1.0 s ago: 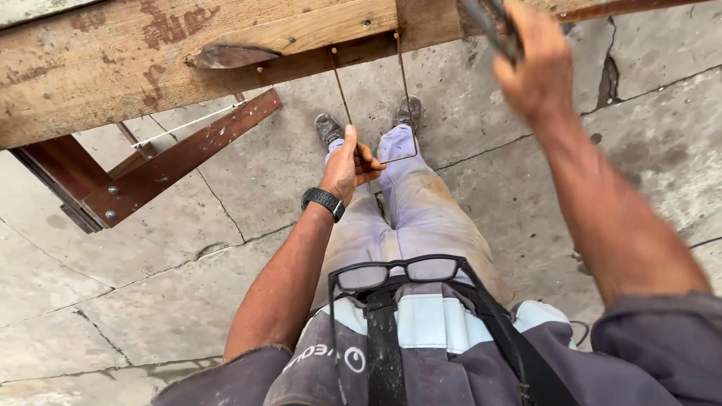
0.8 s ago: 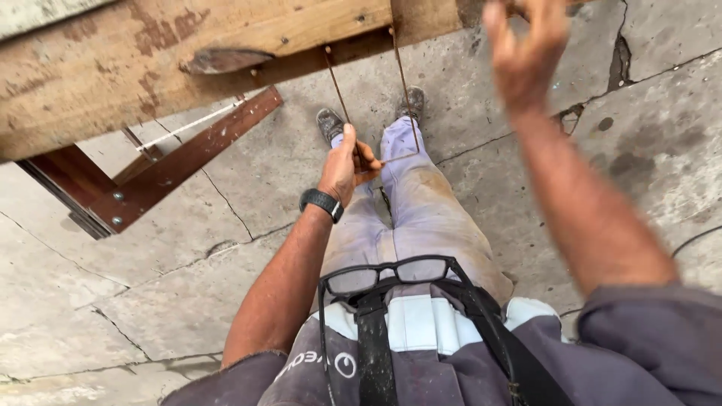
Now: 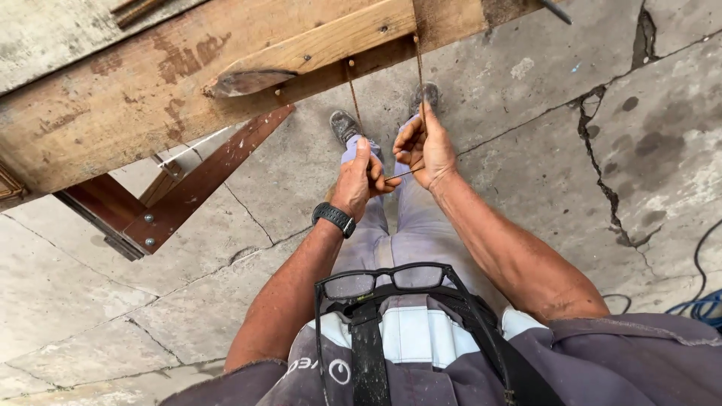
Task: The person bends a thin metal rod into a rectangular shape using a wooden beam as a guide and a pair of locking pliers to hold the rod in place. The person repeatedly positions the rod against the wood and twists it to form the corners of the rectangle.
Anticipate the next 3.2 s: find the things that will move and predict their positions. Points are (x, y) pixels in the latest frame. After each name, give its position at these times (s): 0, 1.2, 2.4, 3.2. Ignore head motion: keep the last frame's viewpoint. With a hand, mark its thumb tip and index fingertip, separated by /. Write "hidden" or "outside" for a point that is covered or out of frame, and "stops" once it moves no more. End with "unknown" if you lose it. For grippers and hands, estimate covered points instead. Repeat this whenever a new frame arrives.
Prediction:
thin bent metal rod: (389, 117) (393, 121) (456, 74) (427, 119)
left hand: (361, 137)/(378, 175) (377, 142)/(382, 140) (495, 84)/(489, 92) (442, 158)/(436, 160)
right hand: (427, 102)/(405, 136) (438, 157)/(429, 142) (547, 62)/(523, 69) (444, 87)/(439, 108)

